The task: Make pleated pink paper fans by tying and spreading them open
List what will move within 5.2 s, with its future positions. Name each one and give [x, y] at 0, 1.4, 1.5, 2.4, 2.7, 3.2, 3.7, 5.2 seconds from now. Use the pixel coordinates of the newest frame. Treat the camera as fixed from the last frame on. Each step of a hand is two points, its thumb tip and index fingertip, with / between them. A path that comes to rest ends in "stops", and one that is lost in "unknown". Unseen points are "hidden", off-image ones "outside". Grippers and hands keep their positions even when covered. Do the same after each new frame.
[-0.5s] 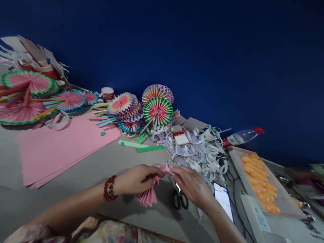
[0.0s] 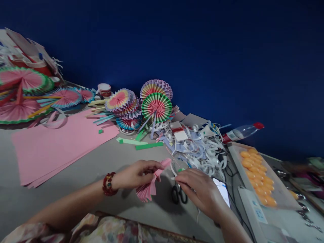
pink pleated paper fan: [153, 180] [151, 191] [151, 191] [151, 190] [151, 191] [153, 192] stops
roll of thin white double-sided tape: [180, 167] [172, 189] [172, 186] [169, 184] [168, 183] [174, 183] [180, 180] [180, 178]
left hand: [155, 177]/[166, 171] [158, 187]/[162, 185] [158, 187]/[162, 185] [157, 184]/[163, 182] [156, 185]/[163, 182] [157, 188]/[170, 181] [158, 191]/[170, 185] [157, 192]/[172, 179]
right hand: [181, 183]/[175, 183] [164, 180]/[162, 182] [164, 180]/[162, 181] [162, 178]/[163, 177] [163, 179]/[165, 175] [167, 183]/[168, 177] [177, 180]/[175, 179] [171, 176]/[175, 177]

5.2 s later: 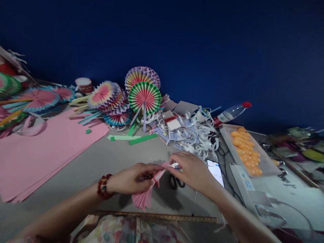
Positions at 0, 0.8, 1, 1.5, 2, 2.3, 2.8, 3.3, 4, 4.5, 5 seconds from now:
pink pleated paper fan: [151, 184] [151, 184] [151, 184] [151, 184] [151, 184] [152, 185] [151, 188] [151, 188] [149, 175] [151, 183] [152, 181]
left hand: [153, 183]/[167, 168] [155, 183]/[167, 169] [155, 184]/[167, 169] [155, 183]/[168, 164] [154, 184]/[168, 165] [154, 185]/[169, 169] [154, 190]/[166, 185] [153, 189]/[164, 186] [144, 174]/[152, 162] [164, 167]/[163, 167] [163, 164]/[163, 165]
right hand: [166, 166]/[171, 165] [168, 167]/[171, 166] [168, 167]/[171, 166] [167, 167]/[170, 167] [167, 167]/[170, 166] [168, 167]/[170, 166] [168, 167]/[172, 165] [172, 167]/[173, 168] [170, 168]/[168, 166] [172, 171]/[168, 172] [169, 168]/[167, 169]

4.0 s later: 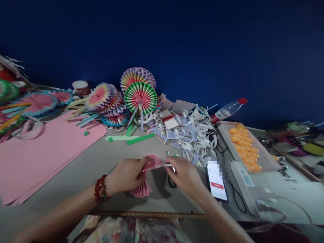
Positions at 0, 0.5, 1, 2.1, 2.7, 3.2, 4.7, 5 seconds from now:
pink pleated paper fan: [147, 173] [149, 181] [149, 179] [149, 178] [149, 178] [150, 165] [151, 165] [151, 167]
roll of thin white double-sided tape: [170, 165] [169, 162] [171, 165] [171, 157] [172, 157] [175, 160] [165, 165] [162, 167]
left hand: [142, 173]/[150, 161] [161, 166]/[160, 165] [160, 162]/[160, 164] [160, 160]/[161, 162] [160, 159]/[160, 163] [157, 150]/[155, 154] [152, 148]/[151, 152] [152, 148]/[151, 152]
right hand: [167, 166]/[165, 165] [169, 169]/[165, 170] [166, 167]/[165, 167] [166, 164]/[163, 166] [169, 164]/[164, 165] [177, 163]/[170, 159] [175, 160]/[168, 145] [171, 157]/[167, 145]

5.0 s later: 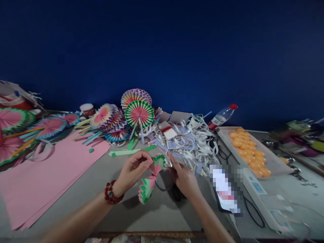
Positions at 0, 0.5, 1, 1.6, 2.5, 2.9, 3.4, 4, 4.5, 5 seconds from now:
left hand: [151, 159]/[151, 164] [158, 165]/[156, 169] [158, 166]/[160, 170] [152, 162]/[152, 154] [156, 173]/[154, 183] [154, 174]/[153, 182] [154, 173]/[153, 182] [152, 171]/[151, 180] [150, 175]/[153, 184] [150, 176]/[153, 184]
right hand: [173, 168]/[168, 155] [163, 175]/[161, 157] [158, 171]/[165, 145] [160, 166]/[170, 143] [162, 164]/[167, 144] [162, 160]/[166, 147] [159, 164]/[167, 146] [160, 170]/[155, 170] [156, 174]/[155, 174] [155, 174]/[154, 175]

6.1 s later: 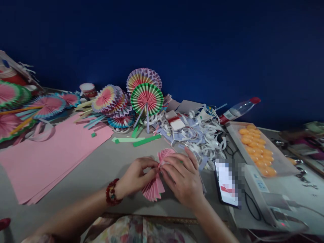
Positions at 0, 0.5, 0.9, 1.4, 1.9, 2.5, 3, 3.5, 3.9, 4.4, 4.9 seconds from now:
pink pleated paper fan: [157, 173] [157, 172] [157, 173] [157, 173] [158, 173] [158, 173] [159, 174] [158, 174] [160, 172] [162, 169] [164, 169]
left hand: [158, 168]/[159, 177] [158, 169]/[160, 176] [157, 169]/[158, 178] [158, 170]/[158, 179] [158, 169]/[160, 176] [158, 169]/[160, 176] [159, 171]/[160, 178] [159, 169]/[162, 176] [160, 167]/[161, 176] [163, 166]/[160, 167] [165, 169]/[162, 167]
right hand: [165, 168]/[162, 168] [164, 167]/[161, 166] [165, 168]/[161, 168] [164, 169]/[160, 168] [166, 169]/[163, 168] [165, 169]/[162, 169] [164, 167]/[160, 166] [167, 167]/[164, 170] [202, 157]/[200, 160] [206, 161]/[204, 158] [177, 180]/[171, 172]

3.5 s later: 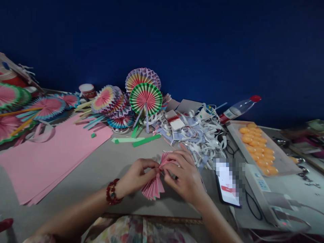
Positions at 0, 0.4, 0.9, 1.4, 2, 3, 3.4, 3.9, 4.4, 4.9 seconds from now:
pink pleated paper fan: [157, 173] [159, 172] [161, 169] [163, 169] [163, 169] [163, 169] [164, 170] [167, 175] [167, 176] [167, 177]
left hand: [158, 169]/[162, 176] [160, 167]/[161, 176] [162, 166]/[160, 167] [164, 169]/[161, 167] [163, 168]/[160, 168] [161, 165]/[159, 168] [163, 168]/[160, 170] [165, 174]/[160, 175] [165, 174]/[159, 176] [165, 177]/[162, 177]
right hand: [167, 167]/[163, 170] [201, 157]/[199, 160] [205, 161]/[204, 157] [177, 179]/[170, 172] [176, 173]/[174, 173] [186, 176]/[183, 170] [188, 177]/[186, 176] [193, 174]/[189, 176] [191, 176]/[190, 175] [190, 176]/[187, 171]

